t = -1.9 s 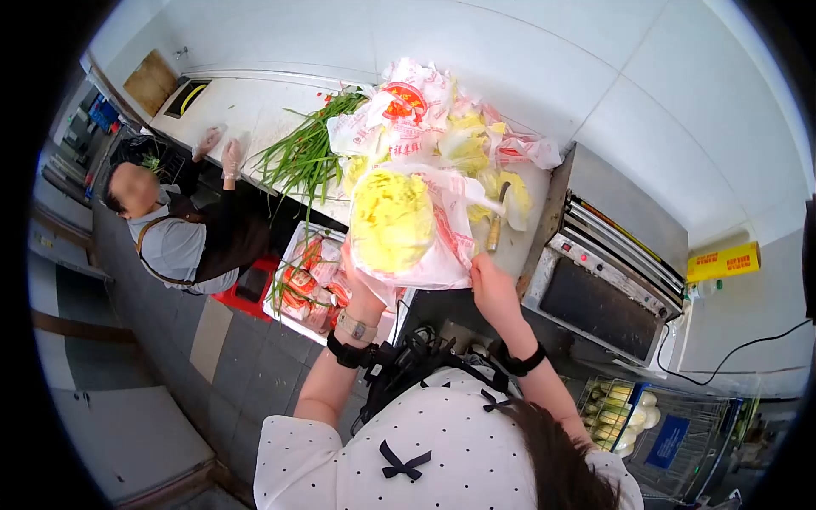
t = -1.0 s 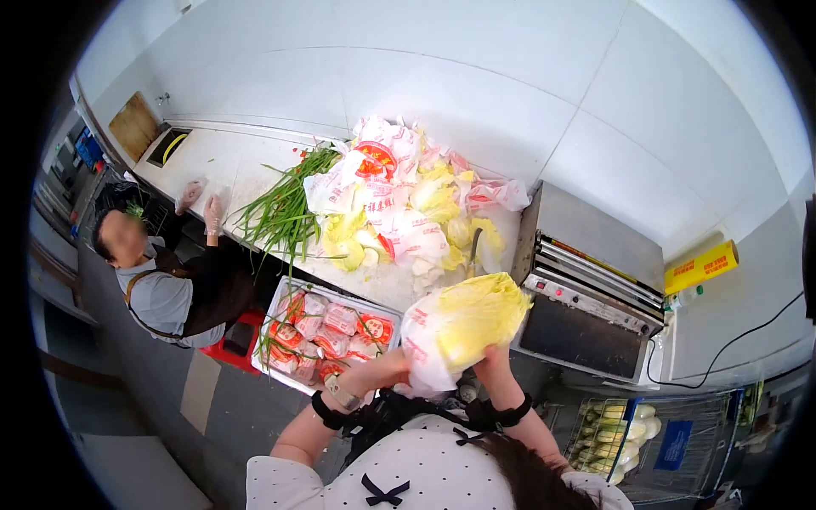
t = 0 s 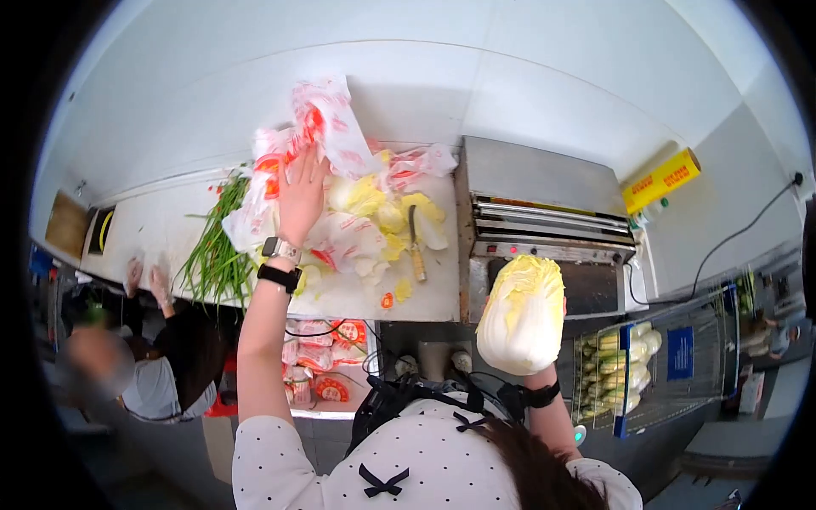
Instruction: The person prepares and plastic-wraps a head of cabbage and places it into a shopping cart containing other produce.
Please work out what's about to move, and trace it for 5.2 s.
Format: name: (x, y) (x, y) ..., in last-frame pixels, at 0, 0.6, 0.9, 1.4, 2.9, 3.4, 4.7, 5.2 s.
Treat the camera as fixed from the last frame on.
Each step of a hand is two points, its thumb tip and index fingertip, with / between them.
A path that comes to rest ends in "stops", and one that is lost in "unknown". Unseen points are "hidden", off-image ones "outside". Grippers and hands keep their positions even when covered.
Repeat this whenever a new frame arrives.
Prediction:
napa cabbage head: (523, 315) (507, 305) (481, 287) (480, 293) (401, 302) (391, 310) (414, 328) (415, 333)
white plastic bag with red print: (328, 124) (342, 153) stops
loose cabbage leaf: hidden hidden hidden hidden hidden hidden (483, 301) (498, 309)
left hand: (317, 182)/(324, 159) (422, 245)/(423, 222) (428, 278)/(466, 279) (470, 339)/(427, 263) (387, 329)/(343, 294) (395, 346)/(355, 293) (425, 348)/(367, 302) (417, 360)/(361, 305)
right hand: (563, 296)/(521, 278) (560, 289)/(513, 264) (532, 269)/(485, 252) (482, 315)/(505, 231) (426, 367)/(458, 284) (434, 348)/(448, 268) (470, 338)/(456, 306) (477, 343)/(469, 311)

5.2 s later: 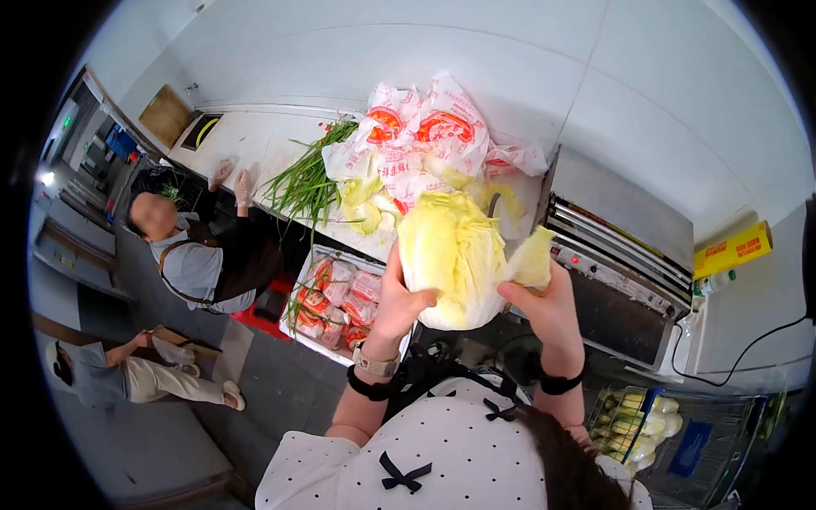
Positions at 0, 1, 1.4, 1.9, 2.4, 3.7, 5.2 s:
napa cabbage head: (450, 260) (349, 255) (322, 254) (359, 215) (344, 235) (360, 270) (395, 256)
loose cabbage leaf: (529, 261) (457, 267) (402, 200) (402, 200) hidden hidden hidden
right hand: (499, 285)/(503, 257) (455, 266)/(459, 256) (414, 239)/(416, 213) (374, 278)/(407, 213) (366, 298)/(390, 213) (388, 236)/(381, 219) (421, 275)/(430, 244)

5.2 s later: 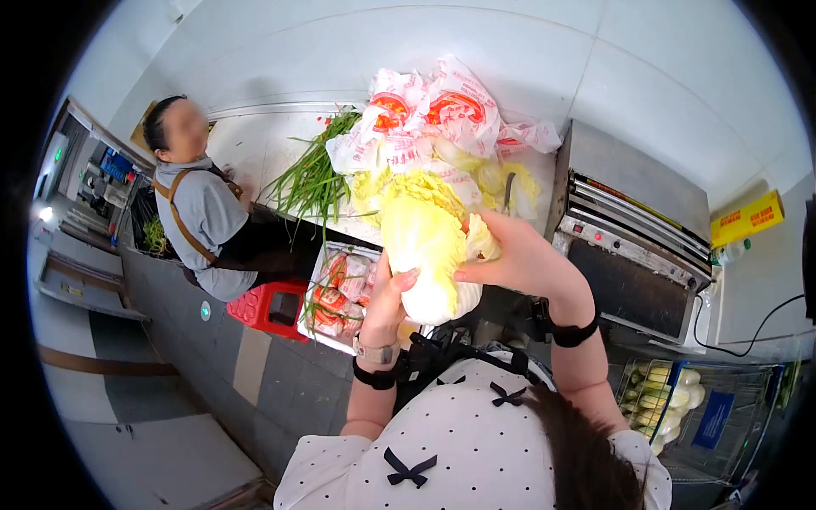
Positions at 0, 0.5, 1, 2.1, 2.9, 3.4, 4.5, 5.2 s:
napa cabbage head: (427, 249) (442, 243) (436, 245) (301, 257) (384, 233) (388, 243) (402, 243) (474, 225)
loose cabbage leaf: (479, 242) (498, 252) (499, 271) (459, 225) (460, 193) stops
left hand: (415, 270)/(418, 228) (430, 266)/(429, 225) (419, 251)/(432, 228) (263, 270)/(283, 238) (347, 251)/(385, 223) (343, 249)/(384, 218) (362, 242)/(386, 221) (356, 242)/(386, 227)
right hand: (461, 268)/(465, 233) (474, 271)/(482, 242) (489, 295)/(490, 265) (462, 213)/(462, 205) (415, 293)/(401, 254) (425, 330)/(424, 321) (418, 293)/(438, 217) (503, 226)/(446, 227)

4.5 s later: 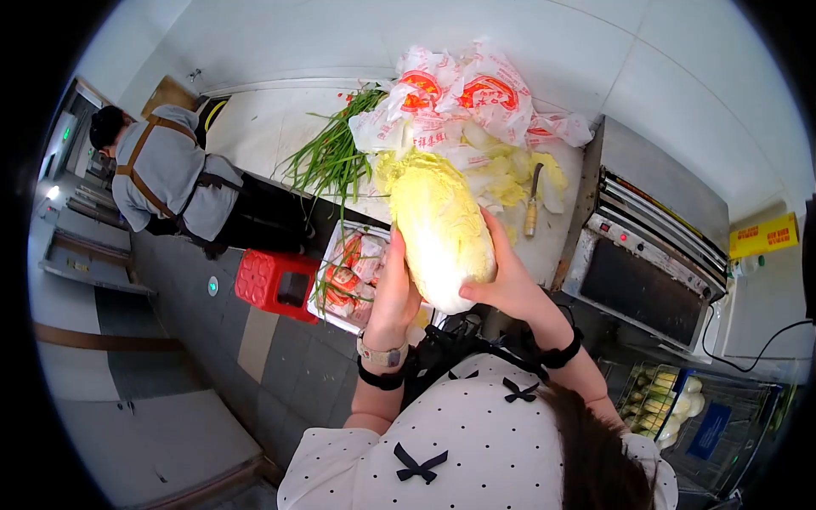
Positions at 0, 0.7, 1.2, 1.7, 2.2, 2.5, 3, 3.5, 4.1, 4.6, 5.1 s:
napa cabbage head: (440, 232) (516, 218) (522, 200) (410, 217) (404, 196) (496, 181) (473, 171) (427, 276) (369, 248) (411, 250) (438, 267)
curved knife with wooden handle: (533, 200) (533, 200) (533, 200) (533, 200) (533, 200) (533, 200) (533, 200) (533, 200) (534, 190) (529, 199) (488, 295)
left hand: (397, 228)/(422, 207) (393, 229)/(423, 213) (440, 270)/(424, 196) (346, 232)/(401, 186) (344, 222)/(401, 176) (447, 172)/(499, 173) (405, 202)/(454, 168) (392, 221)/(439, 248) (334, 246)/(373, 232) (387, 237)/(410, 224) (428, 310)/(415, 226)
right hand: (456, 286)/(478, 206) (544, 222)/(488, 218) (565, 257)/(524, 198) (503, 296)/(563, 194) (474, 334)/(494, 212) (503, 270)/(550, 190) (501, 232)/(547, 166) (471, 296)/(443, 219) (528, 211)/(542, 201) (530, 229)/(538, 212) (514, 311)/(534, 294)

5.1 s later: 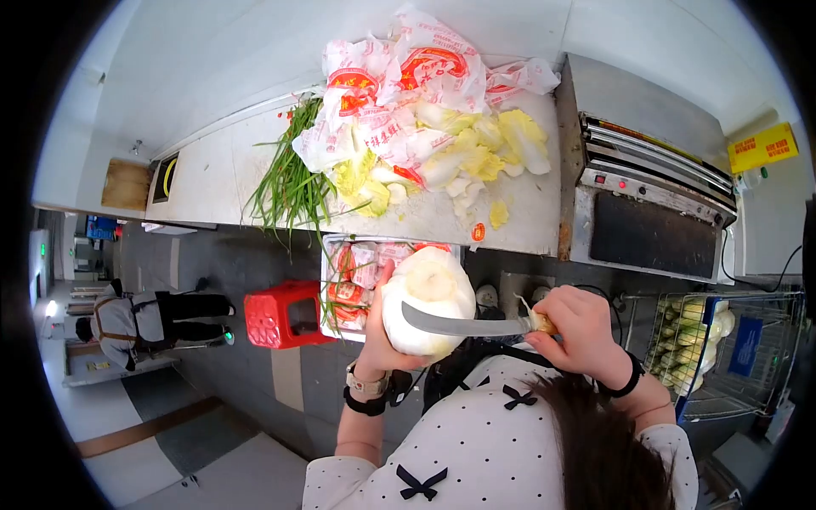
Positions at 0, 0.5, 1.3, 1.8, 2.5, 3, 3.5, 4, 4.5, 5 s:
napa cabbage head: (428, 303) (423, 208) (451, 202) stops
curved knife with wooden handle: (491, 328) (549, 211) (469, 225) (469, 216) (478, 225) (468, 229) (463, 225) (460, 221) (468, 230) (490, 209)
left hand: (431, 357)/(390, 260) (431, 241)/(395, 186) (446, 226)/(443, 179) stops
right hand: (525, 337)/(543, 312) (538, 221)/(525, 234) (483, 245)/(492, 240) (481, 232)/(495, 232) (487, 236)/(498, 245) (485, 243)/(490, 241) (481, 239)/(493, 243) (479, 234)/(490, 238) (477, 227)/(489, 235) (508, 222)/(515, 215)

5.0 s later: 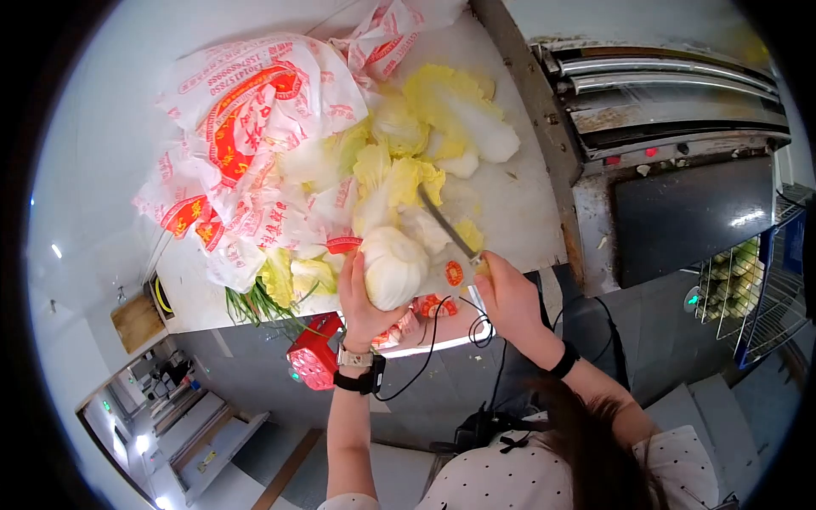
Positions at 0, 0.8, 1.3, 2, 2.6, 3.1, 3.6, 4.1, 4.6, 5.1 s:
napa cabbage head: (393, 266) (356, 373) (350, 434) hidden hidden hidden outside (700, 4) (691, 3) (691, 3)
curved knife with wooden handle: (454, 235) (433, 205) stops
left hand: (403, 295)/(360, 253) (322, 372)/(348, 327) (322, 462)/(339, 408) unknown
right hand: (479, 276)/(487, 253) (379, 369)/(348, 336) (439, 335)/(444, 274) (762, 340)/(754, 305) (796, 261)/(787, 242) unknown

